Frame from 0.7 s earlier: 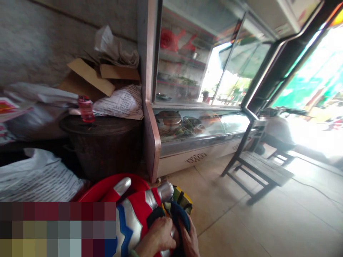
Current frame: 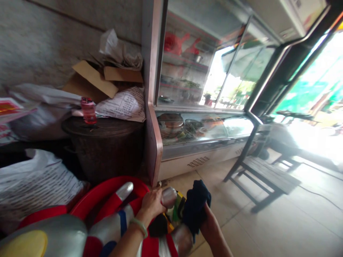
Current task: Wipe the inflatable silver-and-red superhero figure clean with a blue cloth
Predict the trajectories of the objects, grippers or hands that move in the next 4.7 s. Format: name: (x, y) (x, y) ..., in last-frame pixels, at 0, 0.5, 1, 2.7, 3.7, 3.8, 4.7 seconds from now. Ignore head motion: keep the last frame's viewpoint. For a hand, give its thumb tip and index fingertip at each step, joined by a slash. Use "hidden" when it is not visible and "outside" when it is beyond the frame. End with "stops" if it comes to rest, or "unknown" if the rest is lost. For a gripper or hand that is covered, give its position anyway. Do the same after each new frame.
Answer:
blue cloth: (195, 206) (164, 200) hidden (119, 187) (151, 181) (154, 181) (139, 194)
inflatable silver-and-red superhero figure: (103, 241) (100, 244) (102, 246) (105, 253) outside outside (105, 256)
left hand: (163, 210)/(162, 194) (159, 208)/(158, 200) (167, 221)/(161, 193) (125, 201)/(122, 200) unknown
right hand: (201, 199)/(192, 200) (164, 191)/(165, 182) unknown

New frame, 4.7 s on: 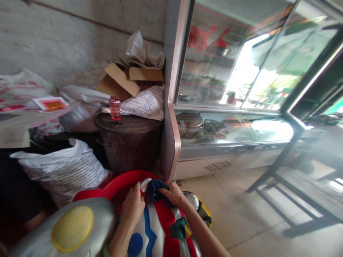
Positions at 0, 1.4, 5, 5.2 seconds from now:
blue cloth: (158, 190) (163, 226) outside (177, 239)
left hand: (139, 196)/(138, 183) (147, 189)/(143, 176) outside outside
right hand: (157, 183)/(162, 190) (168, 240)/(166, 223) (204, 252)/(196, 240) (180, 230)/(183, 200)

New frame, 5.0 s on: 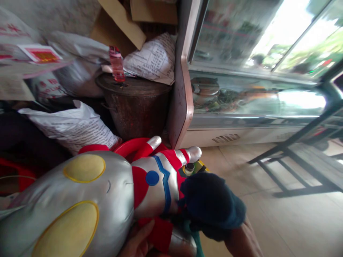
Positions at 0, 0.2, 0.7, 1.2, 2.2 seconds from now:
blue cloth: (210, 206) (189, 188) (183, 184) (181, 184) (169, 176)
left hand: (153, 218)/(155, 213) (155, 221)/(157, 213) (151, 219)/(136, 201) (144, 213)/(142, 205) (140, 212)/(142, 206)
right hand: (217, 199)/(206, 191) (193, 182)/(196, 159) (188, 177)/(185, 156) (186, 180)/(180, 166) (178, 188)/(162, 166)

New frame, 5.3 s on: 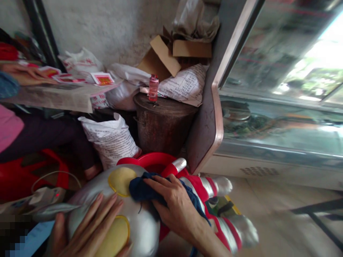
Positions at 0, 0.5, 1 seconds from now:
blue cloth: (153, 190) (163, 205) (172, 218)
right hand: (151, 199)/(140, 181) (173, 223)/(148, 201) outside/(148, 239)

